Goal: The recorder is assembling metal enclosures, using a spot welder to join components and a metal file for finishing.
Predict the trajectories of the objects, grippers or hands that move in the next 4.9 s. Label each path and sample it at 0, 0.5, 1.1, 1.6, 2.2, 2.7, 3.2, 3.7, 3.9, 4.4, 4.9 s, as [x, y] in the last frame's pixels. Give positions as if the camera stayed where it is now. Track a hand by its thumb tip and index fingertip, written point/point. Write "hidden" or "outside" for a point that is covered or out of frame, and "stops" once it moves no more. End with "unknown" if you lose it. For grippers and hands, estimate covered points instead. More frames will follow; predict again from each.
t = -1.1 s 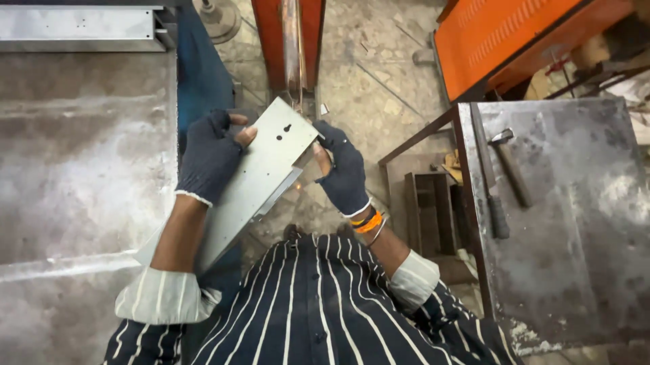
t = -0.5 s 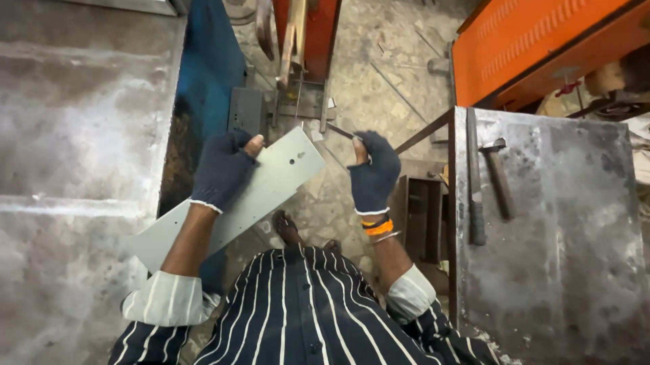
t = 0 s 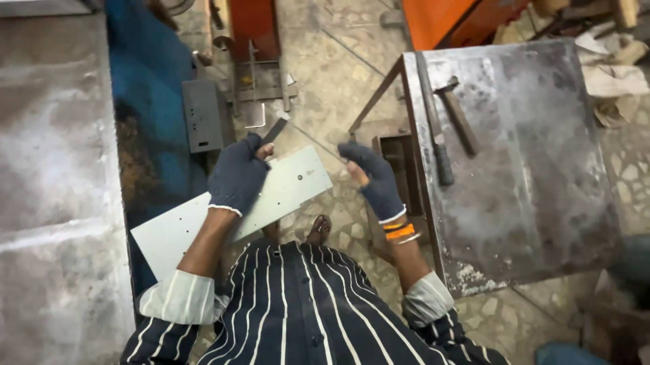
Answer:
grey sheet-metal enclosure frame: [239, 211] [304, 198] [313, 167] [470, 166] [589, 161] [635, 144] [646, 146] [558, 115] stops
long metal file with black handle: [434, 122] [434, 122] [434, 122] [434, 122] [434, 122] [434, 122] [434, 122] [445, 113] [439, 119] [375, 68] [201, 68]
small flat metal strip: [274, 131] [336, 123] [378, 123] [364, 50] [410, 129] [425, 112] [424, 116] [412, 106] [346, 114] [214, 152] hidden
left hand: [270, 146]/[261, 154] [333, 137]/[326, 146] [365, 131]/[355, 139] [362, 63]/[367, 70] [404, 136]/[404, 142] [420, 119]/[420, 126] [419, 124]/[420, 130] [406, 111]/[396, 116] [348, 117]/[342, 121] [199, 135]/[198, 136] [118, 28]/[147, 50]
right hand: [349, 163]/[345, 149] [387, 185]/[379, 171] [382, 217]/[385, 207] [454, 164]/[478, 191] [583, 106]/[612, 119] [596, 114]/[626, 106] [623, 117]/[648, 109] [436, 169]/[447, 152] [431, 171]/[442, 154] [379, 138]/[381, 114] [308, 110]/[295, 82]

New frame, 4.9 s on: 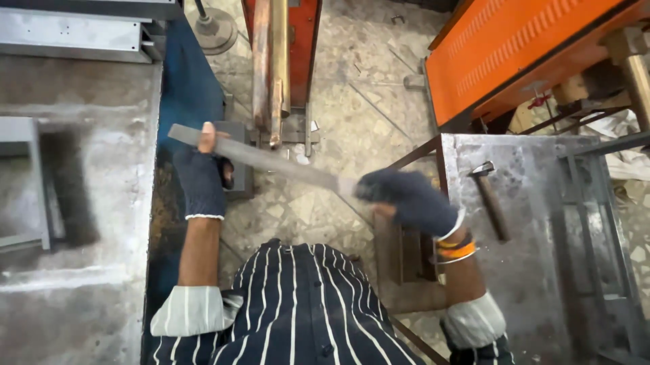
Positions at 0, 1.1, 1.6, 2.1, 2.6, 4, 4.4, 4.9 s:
long metal file with black handle: [279, 165] [211, 122] [237, 118] [245, 119] [283, 119] [296, 120] [243, 129] [346, 190]
left hand: [204, 122]/[222, 138] [129, 104]/[145, 122] [161, 99]/[174, 119] [162, 104]/[171, 124] [206, 110]/[215, 130] [217, 96]/[226, 116] [153, 112]/[168, 127] [311, 161]/[310, 175]
right hand: [372, 206]/[361, 179] [312, 158]/[320, 136] [328, 155]/[339, 136] [331, 150]/[338, 129] [369, 143]/[374, 125] [374, 153]/[385, 132] [320, 151]/[332, 131] [367, 235]/[376, 216]

